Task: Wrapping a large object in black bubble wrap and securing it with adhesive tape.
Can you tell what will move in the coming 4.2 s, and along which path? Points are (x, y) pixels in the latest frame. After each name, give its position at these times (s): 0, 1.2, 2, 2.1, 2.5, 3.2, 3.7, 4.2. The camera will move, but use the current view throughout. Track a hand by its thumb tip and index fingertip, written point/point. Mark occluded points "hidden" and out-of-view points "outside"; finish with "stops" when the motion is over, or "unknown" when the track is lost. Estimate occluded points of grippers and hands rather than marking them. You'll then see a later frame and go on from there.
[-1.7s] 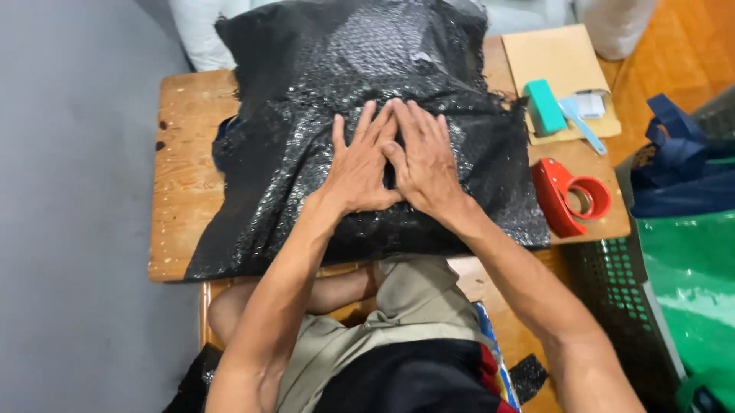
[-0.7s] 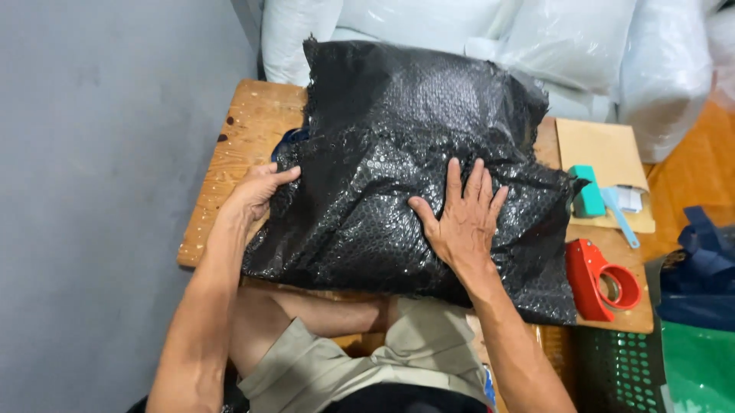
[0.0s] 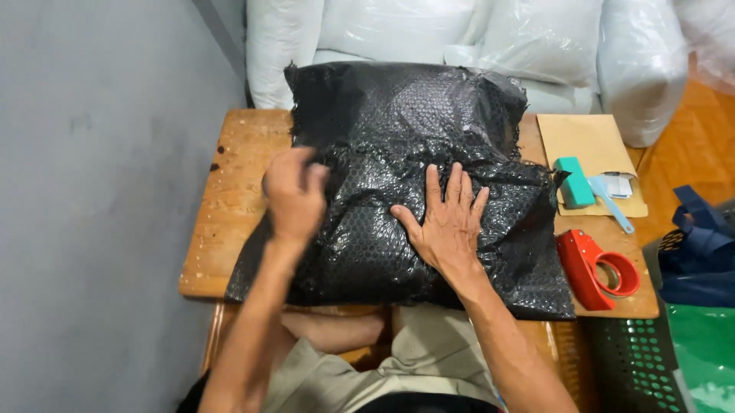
black bubble wrap bundle: (402, 189) (392, 174) (401, 176) (395, 178) (393, 177) (402, 184) (406, 229) (406, 229)
red tape dispenser: (594, 270) (594, 270) (594, 270) (594, 270) (594, 270) (613, 350) (496, 369) (409, 369)
left hand: (325, 169)/(313, 154) (404, 189)/(373, 154) (404, 193)/(374, 156) (402, 193)/(373, 156) (408, 195)/(376, 156) (420, 182)/(393, 139) (419, 223)/(388, 175) (354, 330)/(369, 306)
right hand: (394, 205)/(432, 167) (411, 190)/(446, 156) (535, 317)/(538, 286) (546, 312)/(548, 312) (591, 294)/(591, 286) (601, 355)/(610, 352) (492, 400)/(494, 365) (404, 400)/(413, 382)

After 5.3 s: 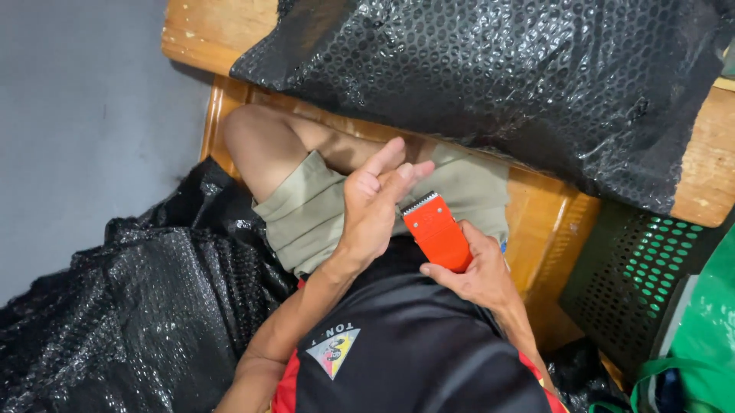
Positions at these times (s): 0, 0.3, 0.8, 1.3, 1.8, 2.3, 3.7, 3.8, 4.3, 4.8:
black bubble wrap bundle: (494, 69) (494, 69) (494, 69) (494, 69) (494, 69) (494, 69) (494, 69) (494, 69) (494, 69) outside
red tape dispenser: (438, 233) (439, 233) (436, 233) (442, 232) (486, 267) (577, 248) outside stops
piece of clear tape: hidden hidden hidden hidden hidden hidden (537, 157) (540, 154) (625, 31) outside
left hand: (409, 171)/(402, 142) (407, 174)/(396, 137) (416, 180)/(405, 137) (424, 193)/(413, 148) (495, 260)/(521, 236) (479, 256)/(498, 254) (435, 206)/(521, 86) (465, 213)/(528, 70) (613, 95)/outside (570, 96)/outside
right hand: (425, 270)/(444, 248) (426, 271)/(444, 249) (419, 272)/(440, 253) (410, 273)/(430, 255) (439, 275)/(452, 253) (523, 271)/(538, 249) (538, 173)/(554, 142) (544, 159)/(560, 137) (651, 45)/(685, 21) outside

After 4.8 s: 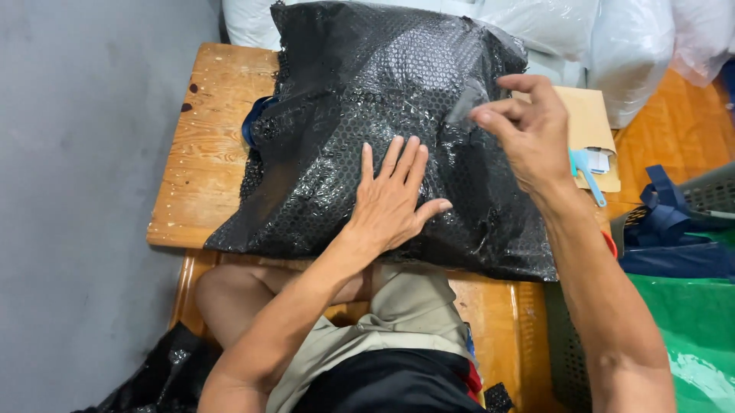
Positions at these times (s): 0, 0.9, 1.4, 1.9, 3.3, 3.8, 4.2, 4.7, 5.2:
piece of clear tape: (465, 103) (411, 106) (411, 109) (410, 113) (417, 110) stops
right hand: (482, 116)/(504, 82) (428, 104)/(438, 74) (417, 114)/(434, 75) (410, 120)/(429, 74) (408, 124)/(433, 59) (424, 103)/(435, 76) (423, 96)/(433, 79) (431, 88)/(433, 77) (430, 109)/(427, 90)

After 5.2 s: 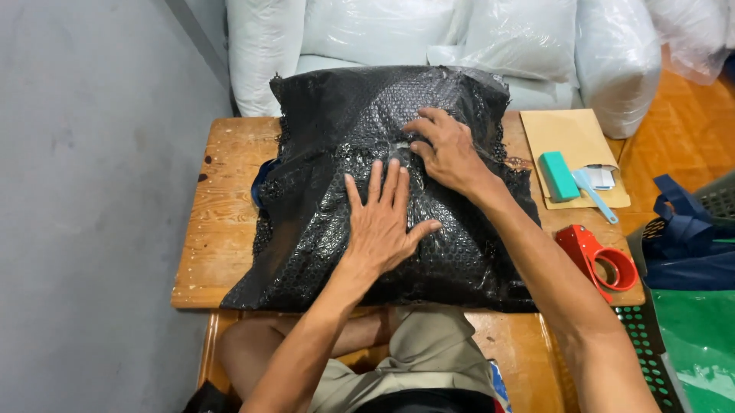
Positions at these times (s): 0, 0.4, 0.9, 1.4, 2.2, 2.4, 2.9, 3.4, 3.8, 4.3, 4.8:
black bubble wrap bundle: (388, 186) (394, 189) (400, 184) (421, 212) stops
red tape dispenser: (595, 262) (595, 262) (595, 262) (595, 262) (602, 261) (619, 288) (506, 365) (456, 365) (451, 362) (447, 371) (450, 364)
left hand: (439, 224)/(403, 175) (427, 211)/(399, 163) (431, 221)/(398, 157) (456, 230)/(444, 159) (475, 231)/(448, 153) (472, 209)/(440, 145) (445, 319)/(472, 287) (433, 322)/(421, 292) (420, 319)/(405, 290) (421, 320)/(405, 289) (426, 323)/(409, 287)
right hand: (412, 148)/(406, 132) (410, 184)/(411, 167) (404, 193)/(410, 158) (534, 203)/(561, 170) (579, 271)/(604, 274) (601, 294)/(619, 301) (513, 394)/(504, 365) outside/(453, 377) (433, 404)/(454, 384) stops

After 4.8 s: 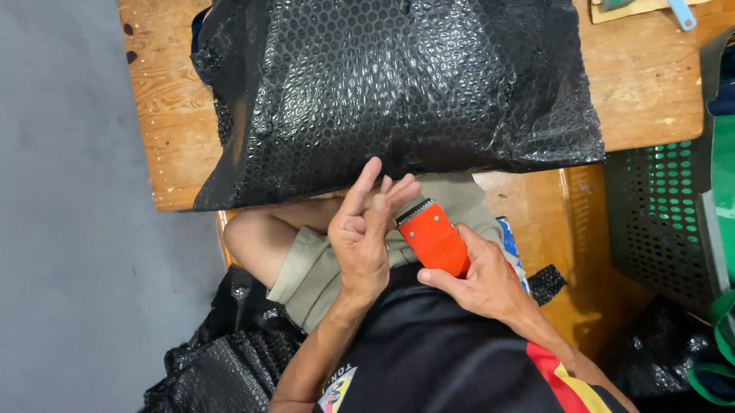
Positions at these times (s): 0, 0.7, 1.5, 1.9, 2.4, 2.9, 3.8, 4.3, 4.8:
black bubble wrap bundle: (396, 75) (396, 75) (396, 75) (396, 75) (396, 75) (396, 75) (376, 26) stops
red tape dispenser: (433, 239) (451, 260) (615, 169) (637, 97) (677, 104) stops
piece of clear tape: hidden hidden (442, 216) (445, 186) (441, 183) (459, 191) outside outside outside
left hand: (397, 200)/(375, 159) (432, 234)/(445, 209) (476, 324)/(439, 206) (325, 265)/(410, 148) (353, 299)/(403, 159) (471, 322)/(423, 182) (488, 82)/(456, 4) (481, 76)/outside (480, 72)/outside
right hand: (422, 279)/(442, 257) (434, 283)/(430, 256) (570, 188)/(603, 182) (599, 113)/(647, 103) (477, 186)/(465, 161) (470, 203)/(475, 195) outside outside outside

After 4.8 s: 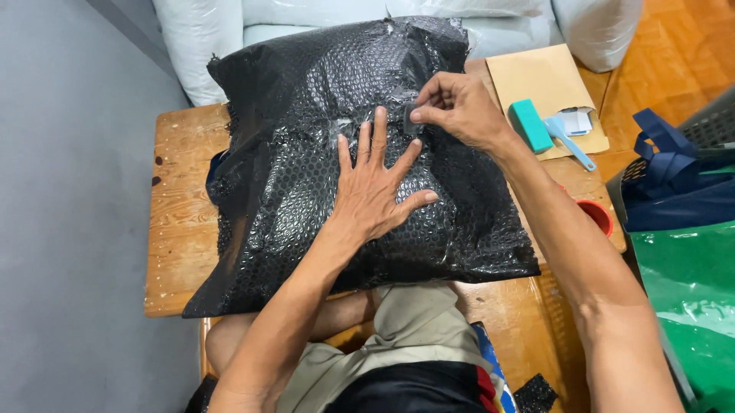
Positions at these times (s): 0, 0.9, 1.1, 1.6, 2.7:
piece of clear tape: (411, 119) (401, 125) (400, 119) (395, 119) (399, 127)
right hand: (414, 118)/(417, 106) (392, 123)/(417, 77) (390, 118)/(421, 82) (385, 112)/(418, 85) (404, 128)/(432, 92)

